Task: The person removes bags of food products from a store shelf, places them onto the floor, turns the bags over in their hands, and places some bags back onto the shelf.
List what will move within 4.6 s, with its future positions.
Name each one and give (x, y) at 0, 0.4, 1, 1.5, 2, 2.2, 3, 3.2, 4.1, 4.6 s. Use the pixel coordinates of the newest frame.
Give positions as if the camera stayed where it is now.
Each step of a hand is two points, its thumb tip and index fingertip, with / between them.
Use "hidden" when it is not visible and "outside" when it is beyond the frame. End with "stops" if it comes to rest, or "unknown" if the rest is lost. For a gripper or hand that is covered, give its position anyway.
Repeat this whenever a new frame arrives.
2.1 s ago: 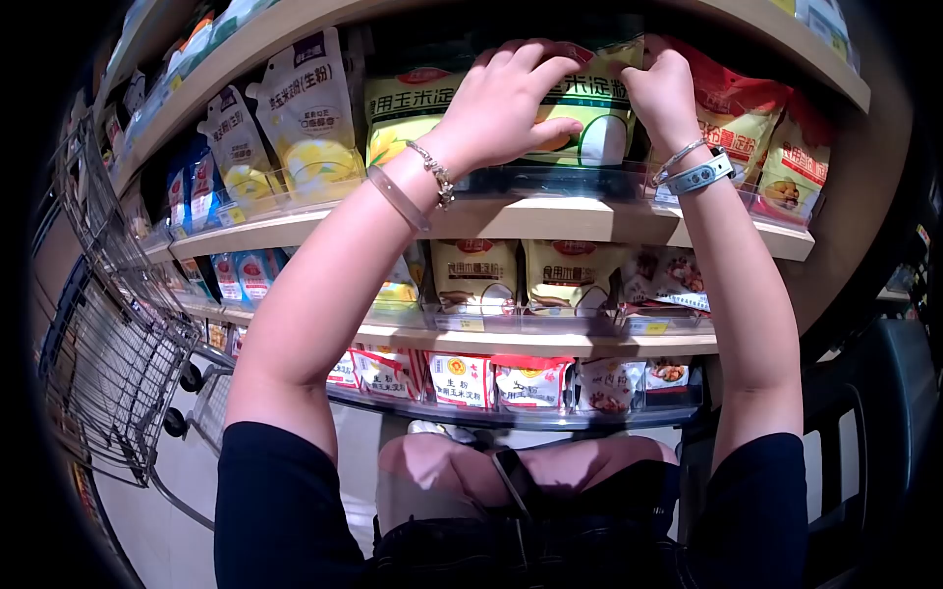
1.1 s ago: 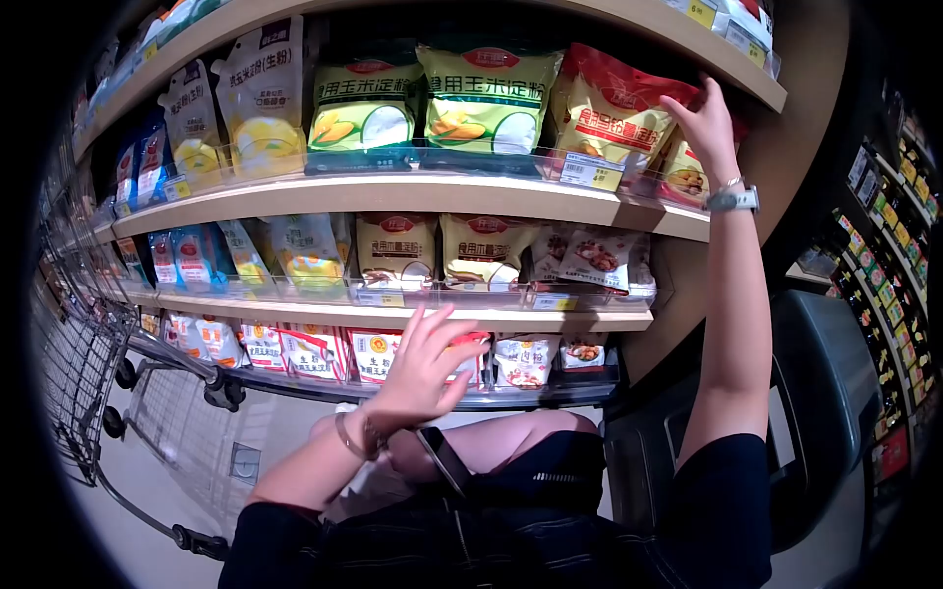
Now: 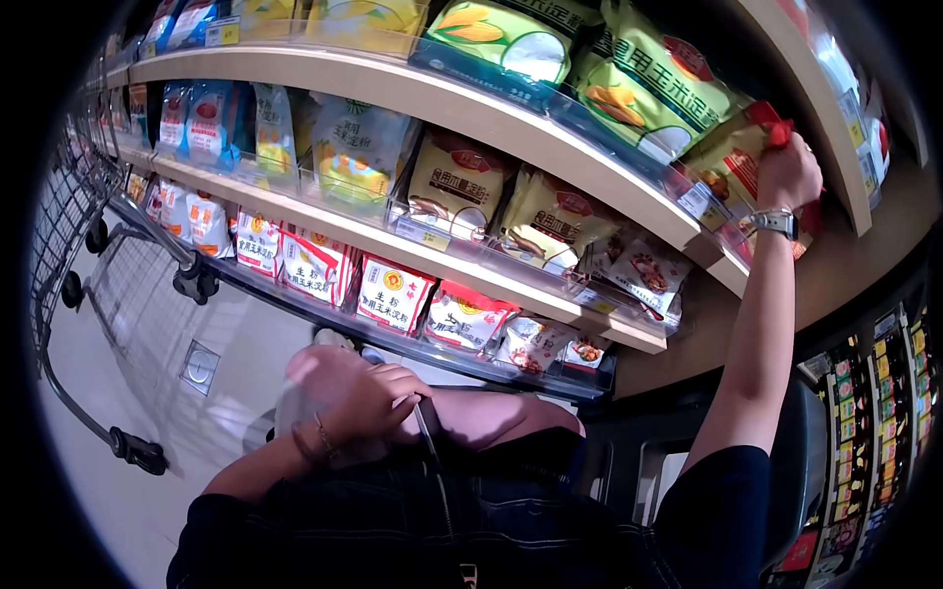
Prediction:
bunch of red and yellow starch bags: (732, 165) (754, 155) (786, 308) (222, 368) (243, 372) (238, 364) (217, 346) stops
red and yellow starch bag: hidden hidden hidden hidden hidden hidden (699, 143) (706, 148) (398, 362) (243, 372)
left hand: (420, 401)/(425, 397) (437, 356)/(451, 347) (514, 421)/(526, 290) (217, 419)/(155, 361) (275, 428)/(260, 399) (274, 424)/(261, 399) (440, 348)/(448, 334) (449, 346)/(452, 343) (393, 391)/(373, 347) (236, 394)/(222, 386)
right hand: (779, 134)/(783, 140) (812, 138)/(814, 145) (889, 359)/(877, 306) (180, 342)/(182, 341) (265, 384)/(267, 378) (281, 347)/(268, 333) (701, 195)/(701, 166) (726, 147)/(724, 141) (580, 322)/(589, 293) (812, 222)/(816, 207)

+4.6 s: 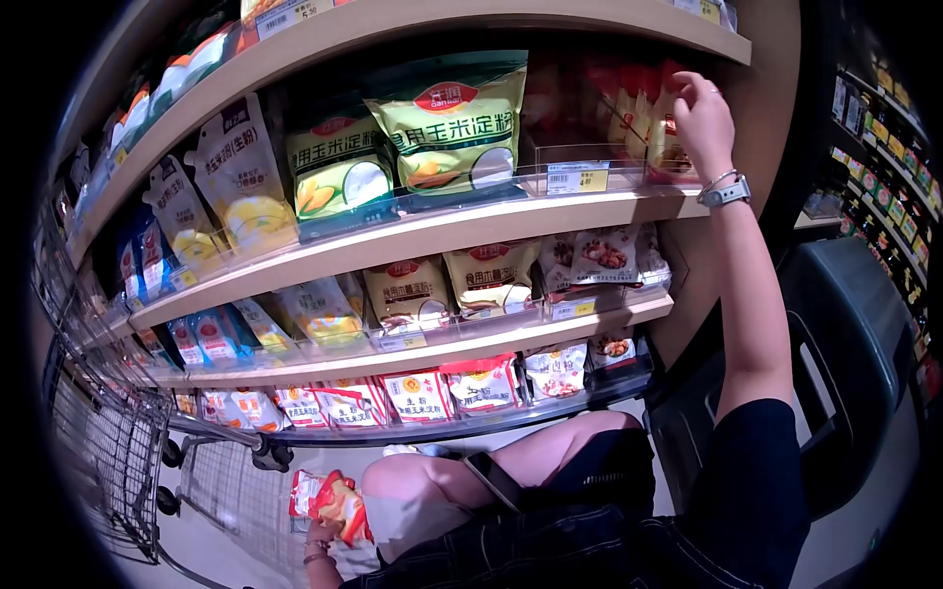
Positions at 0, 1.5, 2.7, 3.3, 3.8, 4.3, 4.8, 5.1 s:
red and yellow starch bag: (342, 508) (343, 498) (313, 516) stops
bunch of red and yellow starch bags: (663, 125) (667, 98) (295, 479) (341, 470) (329, 484) (338, 471) stops
left hand: (339, 525)/(327, 524) (333, 482)/(326, 467) (371, 549)/(347, 530) (363, 546)/(360, 535) (341, 555)/(328, 543) (383, 501)/(372, 484) (436, 436)/(436, 430) (436, 437)/(437, 433)
right hand: (682, 99)/(675, 82) (686, 62)/(696, 65) (270, 444)/(263, 444) (322, 439)/(327, 438) (327, 471)/(316, 444) (535, 222)/(528, 195) (674, 159)/(659, 134) (652, 145)/(648, 135)

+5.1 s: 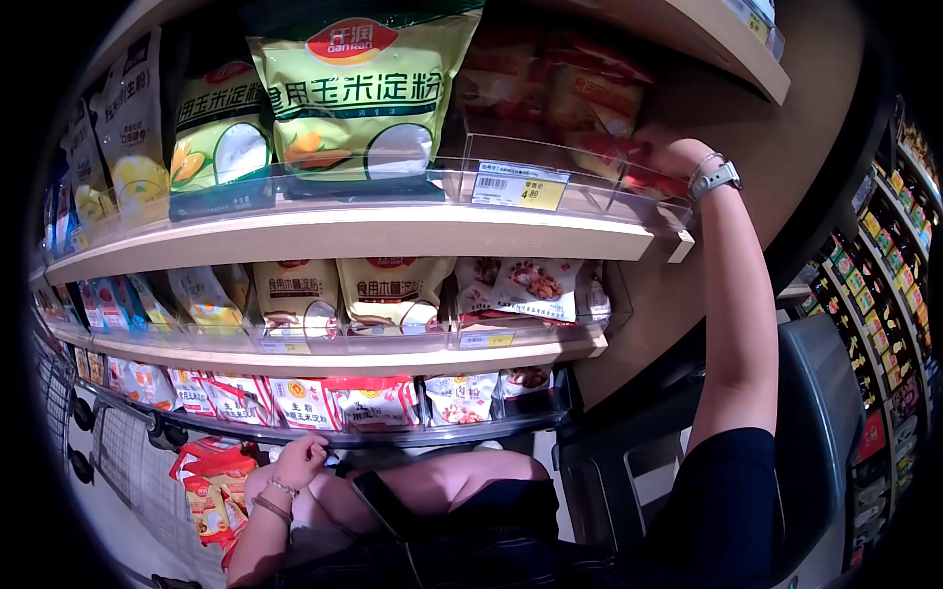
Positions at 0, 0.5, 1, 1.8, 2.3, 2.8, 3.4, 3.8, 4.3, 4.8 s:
small bunch of red and yellow starch bags: (592, 94) (593, 108) (596, 96) (320, 543) (208, 498) (233, 520) (144, 566) hidden hidden hidden
red and yellow starch bag: hidden hidden hidden (536, 104) (536, 104) (642, 139) (233, 532) (201, 481) (225, 506) hidden
red and yellow starch bag: hidden hidden hidden hidden hidden hidden hidden (460, 71) (578, 95) (629, 89)
left hand: (320, 454)/(322, 448) (322, 453)/(322, 445) (321, 450)/(323, 443) (378, 543)/(239, 475) (175, 518)/(187, 483) (245, 539)/(240, 527) (266, 561)/(190, 495) (185, 511)/(175, 503) (244, 539)/(236, 531) (208, 478)/(204, 464)
right hand: (630, 164)/(627, 150) (594, 69)/(595, 56) (620, 71)/(624, 64) (375, 547)/(368, 528) (631, 90)/(605, 63) (657, 105)/(659, 95) (202, 543)/(177, 524) (409, 158)/(370, 141) (597, 78)/(596, 38) (689, 52)/(692, 51)

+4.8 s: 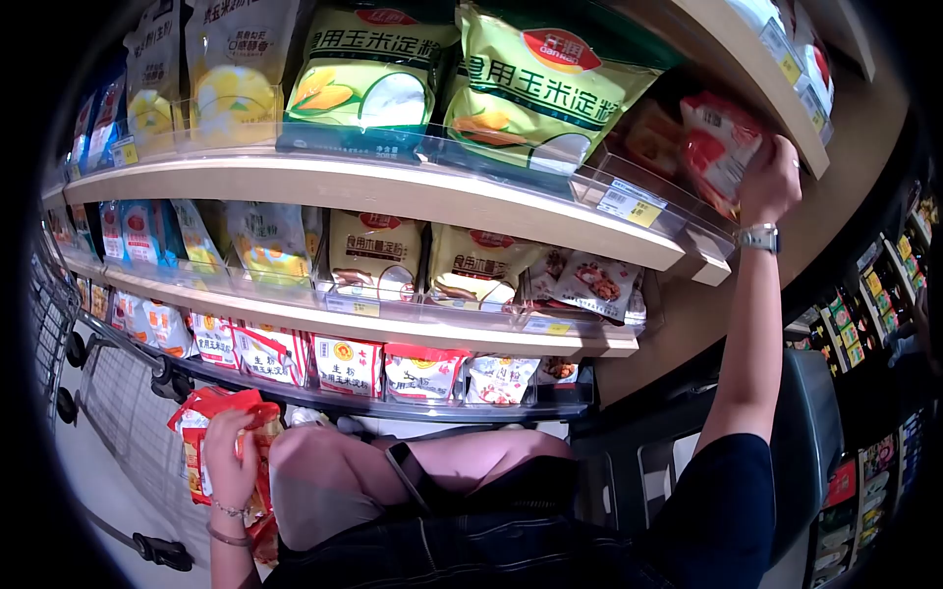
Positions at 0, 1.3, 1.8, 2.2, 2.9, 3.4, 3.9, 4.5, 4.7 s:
red and yellow starch bag: (722, 150) (235, 493) (241, 503) (238, 488) stops
clear plastic shelf divider: hidden (666, 209) (668, 121) (786, 249) (844, 411) (834, 409) (821, 404) stops
left hand: (250, 438)/(248, 423) (262, 511)/(252, 490) (257, 500)/(243, 473) (281, 471)/(274, 440) (382, 491)/(390, 470) (374, 475)/(381, 457) (408, 410)/(411, 408) (399, 411)/(401, 402) (395, 412)/(398, 405)
right hand: (769, 135)/(770, 134) (669, 188)/(666, 184) (734, 99)/(726, 131) unknown

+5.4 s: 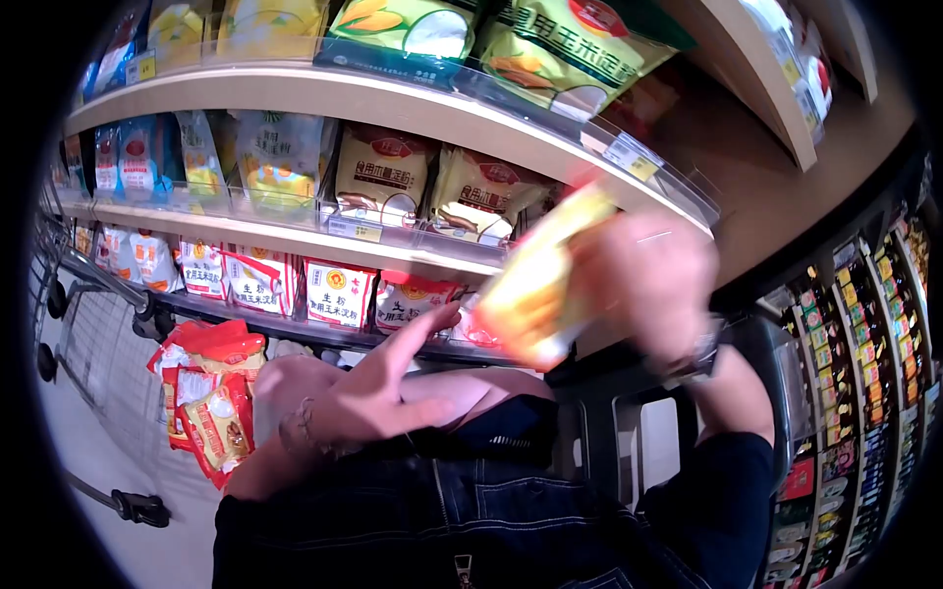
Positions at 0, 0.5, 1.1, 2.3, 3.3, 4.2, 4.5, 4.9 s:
red and yellow starch bag: (545, 277) (201, 347) (213, 429) stops
left hand: (451, 406)/(444, 315) (202, 403)/(197, 387) (254, 464)/(248, 457) (262, 447)/(255, 440) (258, 448)/(255, 446) (249, 453)/(249, 453) (252, 447)/(251, 448) (251, 416)/(251, 413)
right hand: (605, 263)/(607, 250) (604, 189)/(589, 190) (631, 34)/(634, 26) (635, 77)/(640, 67) (635, 105)/(643, 94) (614, 89)/(620, 74) (616, 69)/(621, 54) (686, 111)/(695, 91)

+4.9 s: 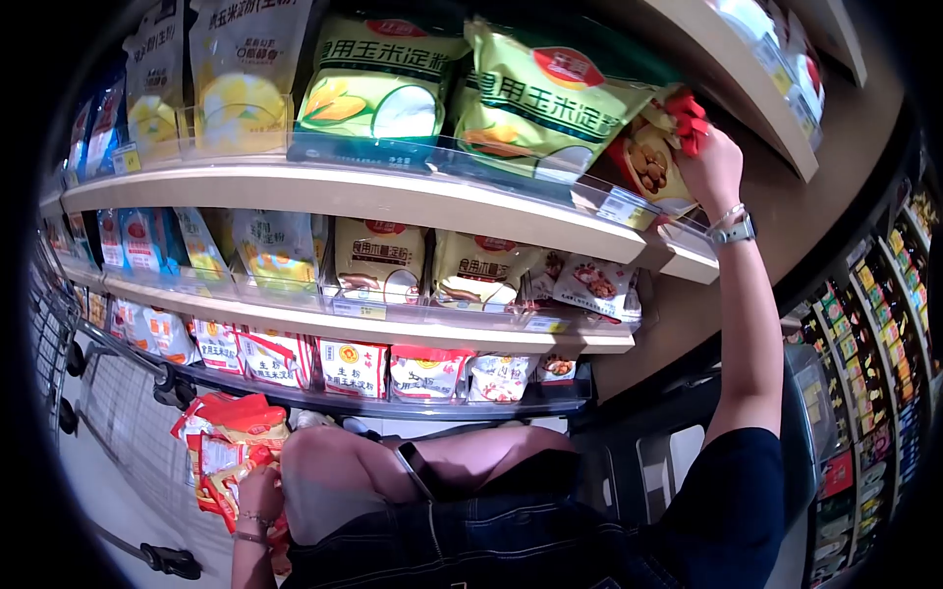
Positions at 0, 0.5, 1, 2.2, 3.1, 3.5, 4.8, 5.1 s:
bunch of red and yellow starch bags: (660, 155) (818, 281) (259, 581) (215, 501) outside outside hidden hidden
left hand: (277, 486)/(277, 482) (289, 498)/(289, 484) (292, 542)/(283, 520) (246, 553)/(243, 538) (509, 322)/(575, 258) (469, 234)/(520, 192) (483, 235)/(515, 198) (482, 233)/(509, 198)
right hand: (678, 146)/(684, 122) (783, 294)/(804, 289) (415, 458)/(404, 439) (263, 472)/(240, 429) (652, 381)/(664, 352) (706, 212)/(712, 204) (630, 137)/(612, 180) (680, 132)/(664, 129)

